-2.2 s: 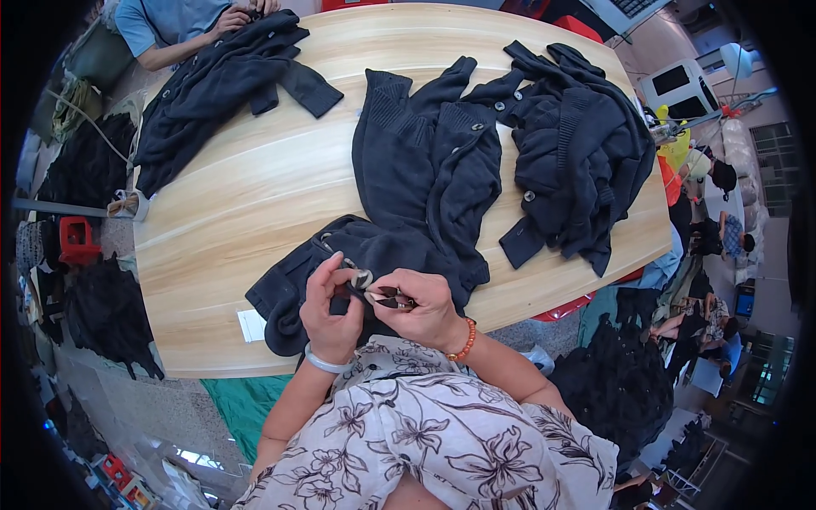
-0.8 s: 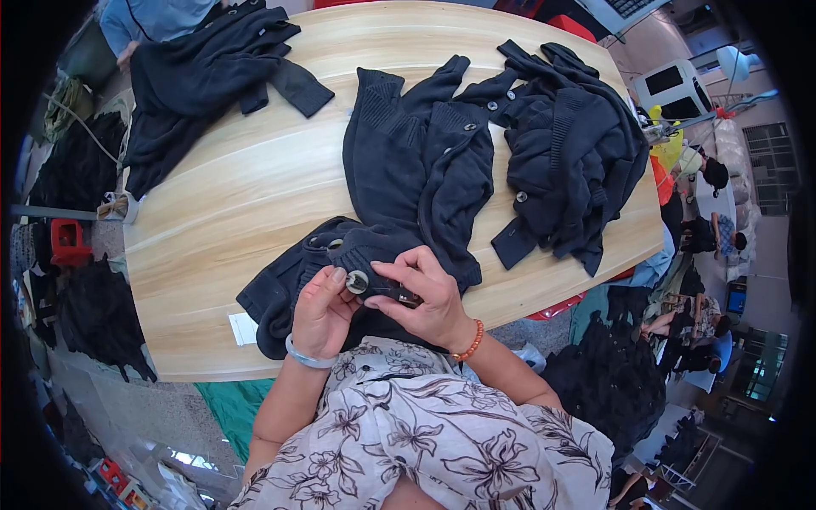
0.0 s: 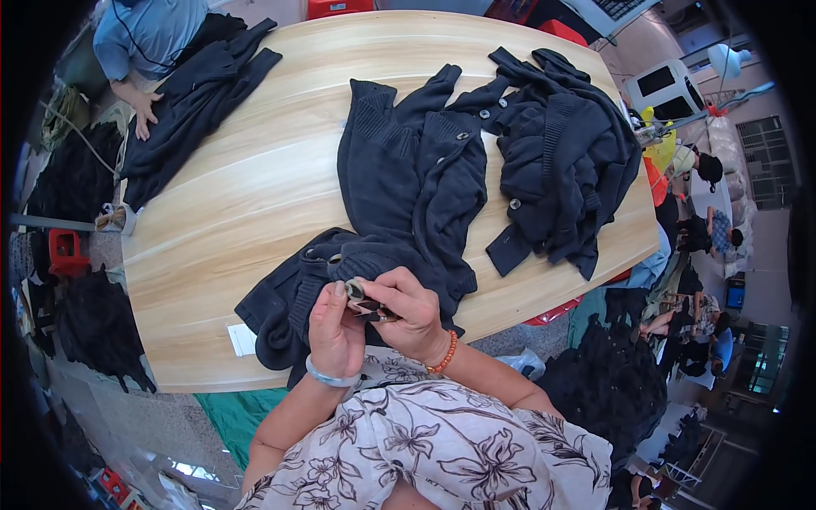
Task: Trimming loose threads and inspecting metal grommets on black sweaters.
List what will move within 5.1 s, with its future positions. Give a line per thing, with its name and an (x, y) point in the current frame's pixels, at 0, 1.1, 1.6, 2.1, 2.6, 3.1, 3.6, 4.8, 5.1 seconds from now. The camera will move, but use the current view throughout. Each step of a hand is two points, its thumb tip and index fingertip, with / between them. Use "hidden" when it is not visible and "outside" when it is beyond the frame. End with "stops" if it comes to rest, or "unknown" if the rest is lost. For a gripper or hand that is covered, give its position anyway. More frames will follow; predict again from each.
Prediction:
black knit sweater with buttons: (326, 291) (327, 294) (325, 309) (323, 311) (328, 313) stops
small dark thread snips: (374, 309) (397, 295) (394, 309) (405, 303) (387, 302) (391, 300) (391, 300) (407, 302) (417, 290)
left hand: (336, 284)/(345, 288) (364, 310)/(356, 280) (357, 299)/(355, 279) (350, 296)/(358, 282) (358, 302)/(367, 290) (359, 299)/(368, 288) (360, 300)/(366, 287) (362, 309)/(363, 289) (357, 304)/(354, 285)
right hand: (370, 305)/(360, 280) (376, 297)/(381, 290) (379, 311)/(379, 301) (396, 317)/(396, 292) (389, 315)/(397, 298) (394, 310)/(405, 299) (394, 310)/(407, 298) (386, 311)/(393, 287) (399, 302)/(401, 275)

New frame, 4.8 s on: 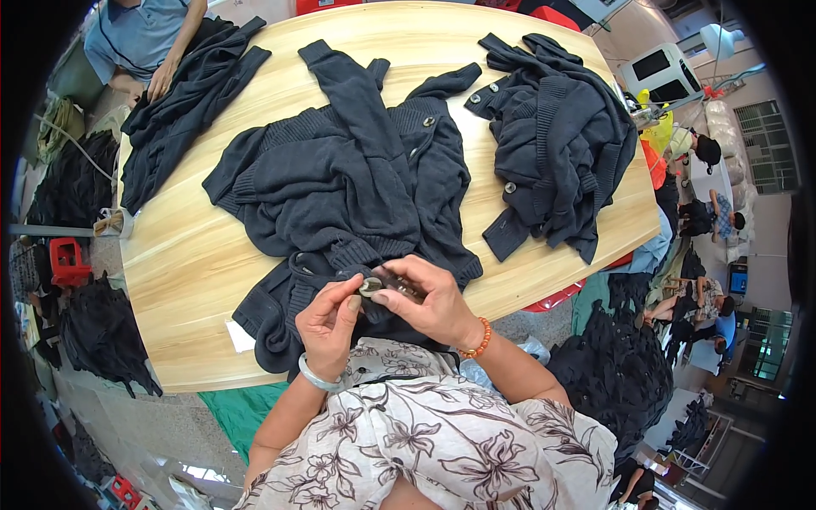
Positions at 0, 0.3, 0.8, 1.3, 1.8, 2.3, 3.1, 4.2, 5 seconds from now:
black knit sweater with buttons: (325, 303) (325, 305) (328, 305) (332, 304) (331, 304) (331, 304) (333, 302) (333, 302) (365, 326)
small dark thread snips: (402, 287) (411, 275) (389, 288) (395, 286) (392, 281) (413, 280) (386, 286) (419, 273) (369, 271)
left hand: (357, 296)/(357, 276) (351, 292)/(347, 272) (354, 291)/(349, 274) (354, 288)/(349, 272) (358, 291)/(349, 274) (354, 286)/(348, 271) (357, 288)/(352, 272) (353, 288)/(350, 271) (340, 274)/(336, 252)
right hand: (380, 297)/(387, 273) (393, 288)/(394, 261) (393, 299)/(393, 267) (399, 296)/(400, 266) (395, 291)/(395, 263) (400, 285)/(398, 253) (390, 295)/(386, 267) (396, 279)/(398, 260) (362, 280)/(367, 273)

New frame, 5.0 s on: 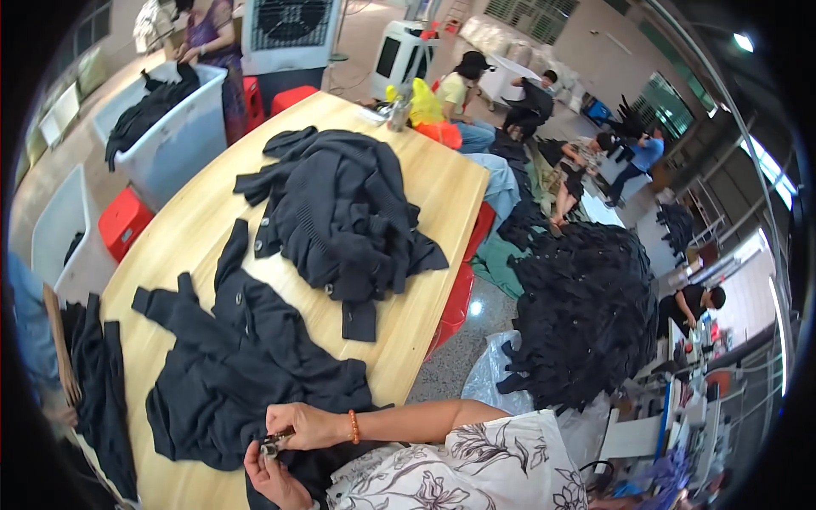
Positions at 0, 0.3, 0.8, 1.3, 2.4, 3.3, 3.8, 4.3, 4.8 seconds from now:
black knit sweater with buttons: (312, 472) (309, 467) (307, 473) (281, 480) (269, 482) (273, 479) (273, 478) (278, 484) (303, 466)
small dark thread snips: (278, 439) (282, 431) (297, 418) (295, 433) (293, 446) (291, 443) (293, 437) (323, 443) hidden
left hand: (266, 454)/(254, 441) (263, 441)/(258, 429) (265, 446)/(255, 431) (282, 454)/(275, 442) (273, 454)/(270, 444) (281, 453)/(278, 444) (276, 452)/(276, 442) (315, 461)/(304, 449) (302, 477)/(265, 474)
right hand: (279, 447)/(278, 440) (279, 436)/(284, 427) (285, 424)/(288, 422) (294, 440)/(278, 435) (292, 455)/(282, 440) (299, 448)/(299, 437) (296, 444)/(294, 430) (322, 449)/(317, 442) (330, 350)/(332, 357)

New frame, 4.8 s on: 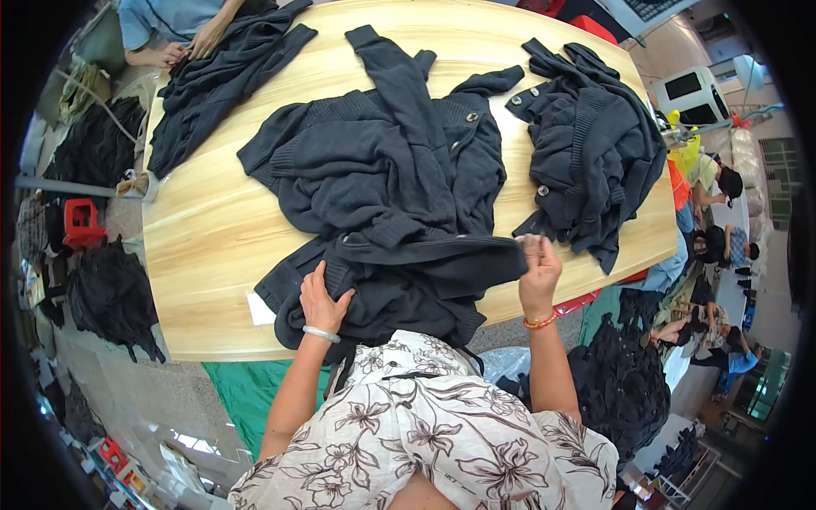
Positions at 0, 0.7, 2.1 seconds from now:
black knit sweater with buttons: (376, 291) (389, 342) (499, 480)
left hand: (347, 293)/(322, 261) (218, 370)/(200, 360) unknown
right hand: (527, 239)/(517, 244) (570, 281)/(563, 285) (619, 325)/(694, 260)

